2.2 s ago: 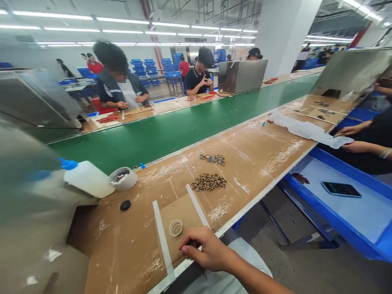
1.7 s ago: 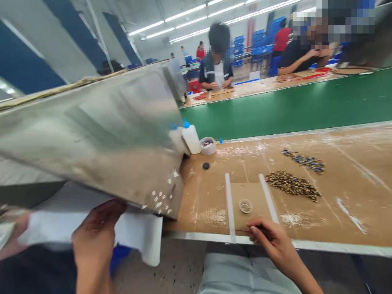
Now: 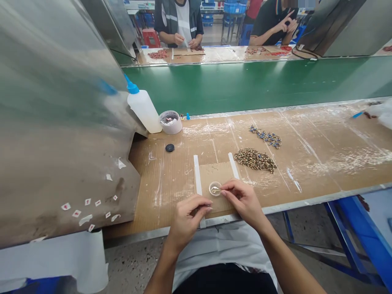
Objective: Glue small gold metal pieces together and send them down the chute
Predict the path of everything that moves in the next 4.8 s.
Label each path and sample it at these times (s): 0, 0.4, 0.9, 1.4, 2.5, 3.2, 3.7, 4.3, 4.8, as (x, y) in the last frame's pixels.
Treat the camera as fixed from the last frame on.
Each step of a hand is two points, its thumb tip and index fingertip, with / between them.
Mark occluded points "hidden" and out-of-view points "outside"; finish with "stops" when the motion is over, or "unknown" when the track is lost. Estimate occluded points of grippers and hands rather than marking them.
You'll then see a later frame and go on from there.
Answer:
thin wooden glue stick: (217, 189) (214, 190) (224, 197) (220, 202) (219, 201) (224, 193) (216, 189) stops
small blue metal piece: (205, 207) (209, 206) (214, 205) (214, 205) (214, 205) (213, 207) stops
small gold metal piece: hidden hidden hidden hidden hidden hidden hidden (270, 167) (248, 195)
right hand: (224, 191)/(222, 193) (216, 189)/(212, 190) (235, 193)/(231, 193) (228, 198)/(224, 197) (226, 201)/(221, 202) (234, 192)/(229, 192) (257, 174)/(254, 169) (273, 169)/(270, 170) (250, 198)/(249, 194)

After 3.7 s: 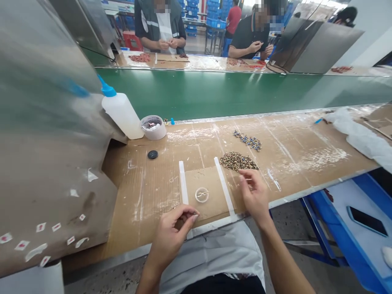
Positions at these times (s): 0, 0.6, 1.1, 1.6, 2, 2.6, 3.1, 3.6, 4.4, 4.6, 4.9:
small blue metal piece: (197, 214) (197, 215) (199, 217) (202, 218) (202, 218) (202, 223) (201, 221) (204, 219) (204, 221) (203, 222) (205, 226)
small gold metal piece: hidden (253, 171) (235, 200) (207, 213) (205, 216) (204, 221) (204, 220) (206, 218) (206, 220) (207, 221) (208, 226)
left hand: (195, 216)/(196, 218) (196, 217)/(197, 217) (197, 220)/(200, 221) (200, 220)/(200, 224) (202, 220)/(202, 225) (199, 222)/(200, 229) (200, 222)/(201, 229) (202, 221)/(205, 225) (202, 223)/(202, 231) (202, 224)/(202, 233) (203, 228)/(202, 237)
right hand: (242, 178)/(239, 173) (256, 172)/(254, 173) (237, 203)/(235, 199) (210, 217)/(210, 216) (208, 220)/(206, 219) (206, 222)/(212, 229) (205, 221)/(209, 227) (209, 219)/(209, 221) (209, 223)/(211, 225) (215, 223)/(210, 218) (212, 228)/(207, 224)

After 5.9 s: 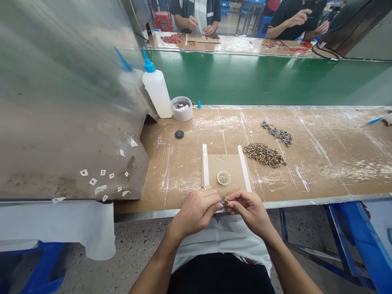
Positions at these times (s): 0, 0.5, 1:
right hand: (229, 202)/(227, 203) (228, 204)/(229, 208) (227, 203)/(233, 212)

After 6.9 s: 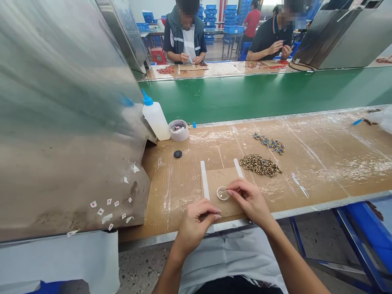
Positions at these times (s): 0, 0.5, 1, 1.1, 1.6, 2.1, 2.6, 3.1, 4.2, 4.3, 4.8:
thin wooden glue stick: (225, 193) (226, 191) (228, 203) (228, 203) (225, 206) (225, 206) (226, 207) (224, 191) stops
small gold metal piece: hidden hidden hidden hidden hidden hidden hidden hidden (255, 169) (255, 184) (228, 207)
right hand: (229, 191)/(227, 193) (232, 188)/(230, 190) (237, 199)/(236, 199) (236, 199)/(235, 200) (234, 202)/(231, 202) (233, 204)/(230, 204) (235, 203)/(233, 203) (231, 194)/(226, 192) (259, 174)/(253, 171) (259, 187)/(254, 185) (232, 209)/(230, 207)

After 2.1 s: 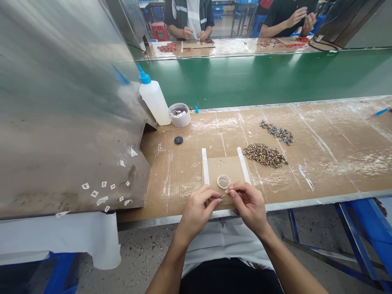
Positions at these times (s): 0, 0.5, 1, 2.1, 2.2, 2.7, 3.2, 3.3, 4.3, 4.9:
thin wooden glue stick: (224, 194) (225, 196) (223, 180) stops
small blue metal piece: (220, 198) (220, 200) (217, 197) (217, 199) (217, 199) (219, 199) (221, 200) (221, 201) (221, 204) (223, 208)
small gold metal piece: hidden hidden hidden (258, 159) (257, 174) (227, 195) (224, 198) (224, 199) (223, 202) (225, 207)
left hand: (220, 199)/(222, 202) (220, 200)/(222, 203) (216, 199)/(218, 201) (216, 201)/(217, 201) (216, 202)/(219, 201) (218, 202)/(221, 204) (219, 201)/(223, 204) (219, 201)/(222, 205) (218, 205)/(220, 211) (222, 208)/(222, 215)
right hand: (232, 193)/(229, 192) (235, 192)/(232, 192) (230, 183)/(225, 180) (262, 164)/(256, 161) (261, 178)/(256, 175) (231, 198)/(229, 196) (227, 202)/(226, 201) (227, 202)/(226, 204) (227, 205)/(226, 202) (229, 205)/(225, 207)

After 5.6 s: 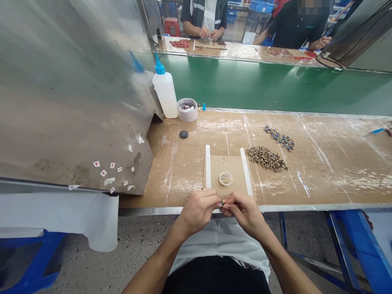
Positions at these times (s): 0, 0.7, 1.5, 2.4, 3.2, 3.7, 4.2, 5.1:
small blue metal piece: (221, 203) (223, 197) (221, 199) (282, 165) hidden hidden (297, 153) (297, 153)
small gold metal piece: (223, 202) (225, 196) (222, 198) (285, 165) hidden hidden (299, 155) (299, 155)
left hand: (220, 202)/(219, 212) (222, 198)/(221, 206) (218, 198)/(219, 207) (217, 198)/(217, 200) (43, 191)/(63, 194) unknown
right hand: (226, 204)/(228, 210) (228, 198)/(226, 200) (226, 199)/(226, 207) (283, 169)/(278, 172) unknown

